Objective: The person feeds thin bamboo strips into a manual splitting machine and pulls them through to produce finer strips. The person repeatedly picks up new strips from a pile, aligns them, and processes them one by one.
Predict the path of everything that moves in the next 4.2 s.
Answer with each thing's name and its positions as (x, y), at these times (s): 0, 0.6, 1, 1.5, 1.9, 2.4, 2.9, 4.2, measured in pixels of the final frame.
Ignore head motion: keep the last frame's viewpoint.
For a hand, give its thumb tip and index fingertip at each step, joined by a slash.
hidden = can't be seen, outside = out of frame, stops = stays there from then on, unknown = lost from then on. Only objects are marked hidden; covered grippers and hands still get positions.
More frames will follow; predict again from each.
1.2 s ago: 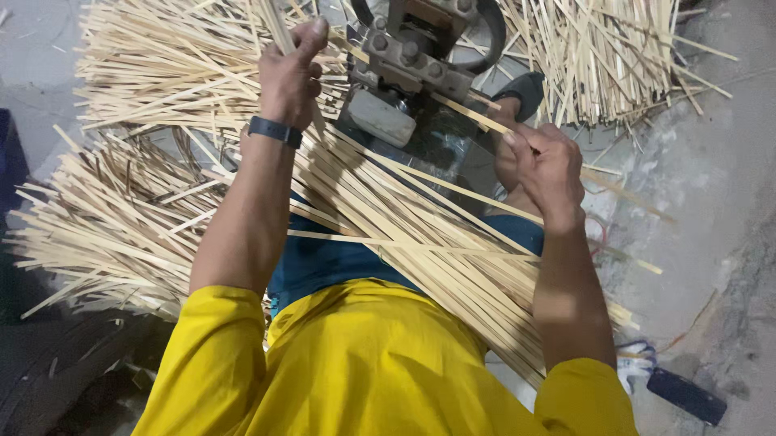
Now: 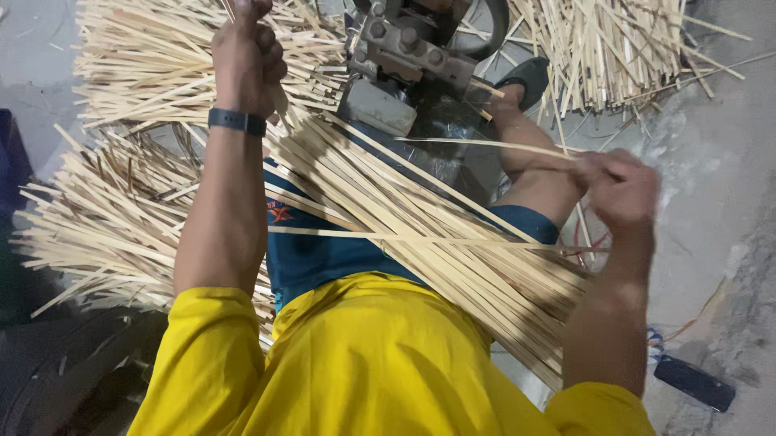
small bundle of bamboo strips: (249, 42) (268, 39) (305, 59) (255, 44) (238, 44) (409, 105) (191, 88) (169, 109)
thin bamboo strip: (540, 150) (522, 122) (337, 44) hidden hidden hidden hidden hidden
thin bamboo strip: hidden hidden hidden (551, 165) (553, 132) hidden hidden hidden
left hand: outside/(266, 14) (297, 13)/(299, 34) (311, 13)/(321, 26) outside/(260, 11) outside/(252, 4) (402, 116)/(406, 129) (160, 21)/(181, 71) (135, 34)/(168, 65)
right hand: (571, 168)/(574, 162) (530, 134)/(530, 115) (506, 164)/(510, 155) (550, 171)/(554, 172) (587, 156)/(591, 155) (517, 160)/(536, 152) (462, 231)/(468, 222) (454, 213)/(471, 187)

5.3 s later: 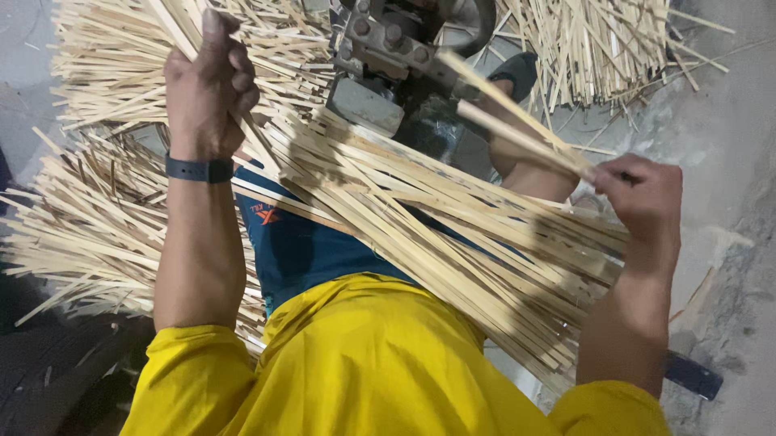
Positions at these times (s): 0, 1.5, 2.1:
small bundle of bamboo strips: (212, 73) (239, 125) (218, 127)
pair of bamboo strips: (558, 151) (255, 84) hidden
left hand: (210, 17)/(233, 32) (268, 118)/(287, 125) (219, 88)/(247, 106)
right hand: (591, 173)/(596, 175) (478, 181)/(478, 177) (455, 205)/(468, 197)

